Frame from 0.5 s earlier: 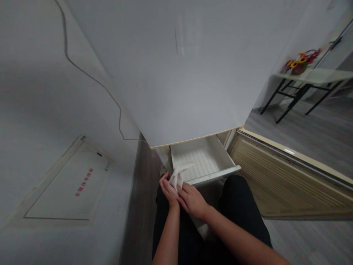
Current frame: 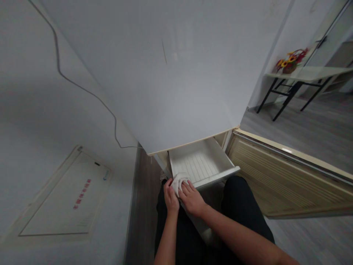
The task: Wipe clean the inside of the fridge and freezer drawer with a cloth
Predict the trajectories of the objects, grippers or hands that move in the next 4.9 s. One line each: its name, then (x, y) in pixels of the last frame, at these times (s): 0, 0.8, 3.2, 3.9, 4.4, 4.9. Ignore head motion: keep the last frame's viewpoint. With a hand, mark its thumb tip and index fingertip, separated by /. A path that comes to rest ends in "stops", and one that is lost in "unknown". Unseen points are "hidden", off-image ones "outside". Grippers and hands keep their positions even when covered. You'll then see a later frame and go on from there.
white cloth: (179, 183) (239, 166) (224, 182) (186, 198) (199, 194) hidden
left hand: (169, 187)/(172, 180) (186, 177)/(179, 174) (185, 177)/(179, 175) stops
right hand: (181, 199)/(176, 189) (233, 178)/(233, 177) (235, 170)/(232, 166) (186, 192)/(177, 191) (202, 182)/(194, 179) unknown

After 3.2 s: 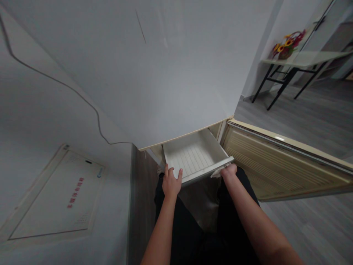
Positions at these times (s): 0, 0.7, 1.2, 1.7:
white cloth: (218, 172) (182, 190) (195, 186) hidden
right hand: (229, 160)/(226, 156) (182, 184)/(173, 184) (197, 174)/(189, 172) unknown

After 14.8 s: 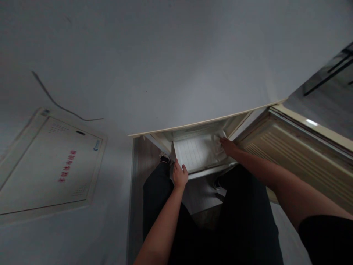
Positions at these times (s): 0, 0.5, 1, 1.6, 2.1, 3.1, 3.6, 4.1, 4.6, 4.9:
white cloth: (218, 145) (205, 157) (190, 172) (185, 175) (186, 173) (200, 169) (192, 172) (192, 172) (204, 169) (219, 165)
left hand: (183, 166)/(177, 160) (183, 165)/(178, 159) (181, 165)/(178, 161) (178, 161)/(179, 162) (177, 161)/(180, 164) (179, 162)/(180, 163) (179, 162)/(180, 163) (179, 162)/(180, 163) (198, 172)/(196, 167) (204, 176)/(203, 172)

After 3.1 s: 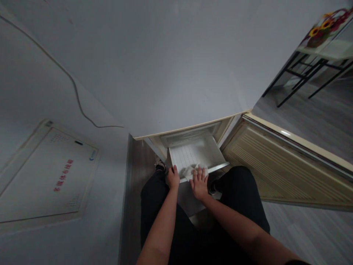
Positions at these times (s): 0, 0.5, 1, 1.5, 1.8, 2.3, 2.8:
white cloth: (194, 172) (187, 175) (187, 175) (197, 171) (210, 167) (201, 154) (215, 155)
deep white freezer drawer: (196, 157) (196, 157) (196, 157) (197, 156) (197, 156) (194, 148) (192, 145)
left hand: (174, 167)/(175, 168) (174, 167)/(175, 168) (174, 167)/(175, 168) (192, 174)/(190, 170) (198, 178)/(197, 175) (191, 160)/(193, 155) (188, 149)/(190, 147)
right hand: (191, 180)/(194, 170) (184, 188)/(184, 174) (185, 189)/(184, 174) (205, 173)/(199, 169) (220, 171)/(216, 171) (204, 160)/(201, 159) (221, 157)/(216, 157)

